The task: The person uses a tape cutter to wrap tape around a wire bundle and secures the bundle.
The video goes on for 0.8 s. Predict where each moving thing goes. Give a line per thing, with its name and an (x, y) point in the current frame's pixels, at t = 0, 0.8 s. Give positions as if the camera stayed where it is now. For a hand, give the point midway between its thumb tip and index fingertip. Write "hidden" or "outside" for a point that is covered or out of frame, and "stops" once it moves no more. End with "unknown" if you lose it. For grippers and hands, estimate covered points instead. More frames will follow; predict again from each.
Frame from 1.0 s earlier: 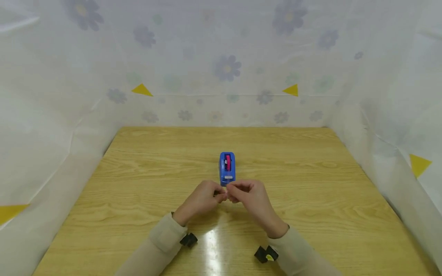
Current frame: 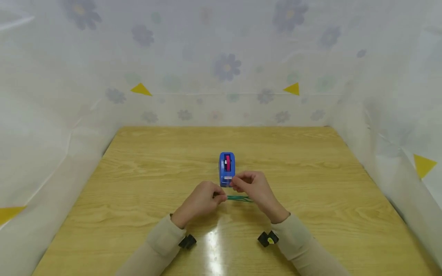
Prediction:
right hand: (234, 180) (233, 193)

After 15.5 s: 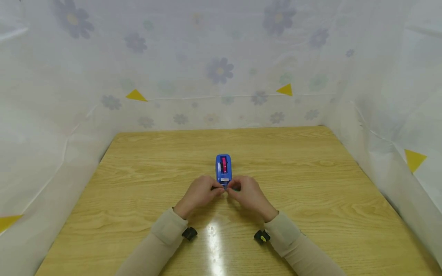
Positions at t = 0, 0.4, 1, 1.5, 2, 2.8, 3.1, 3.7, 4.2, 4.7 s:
left hand: (226, 191) (227, 190) (228, 189) (228, 189) (228, 189) (227, 190) (227, 189) (228, 187) (228, 186) (223, 182)

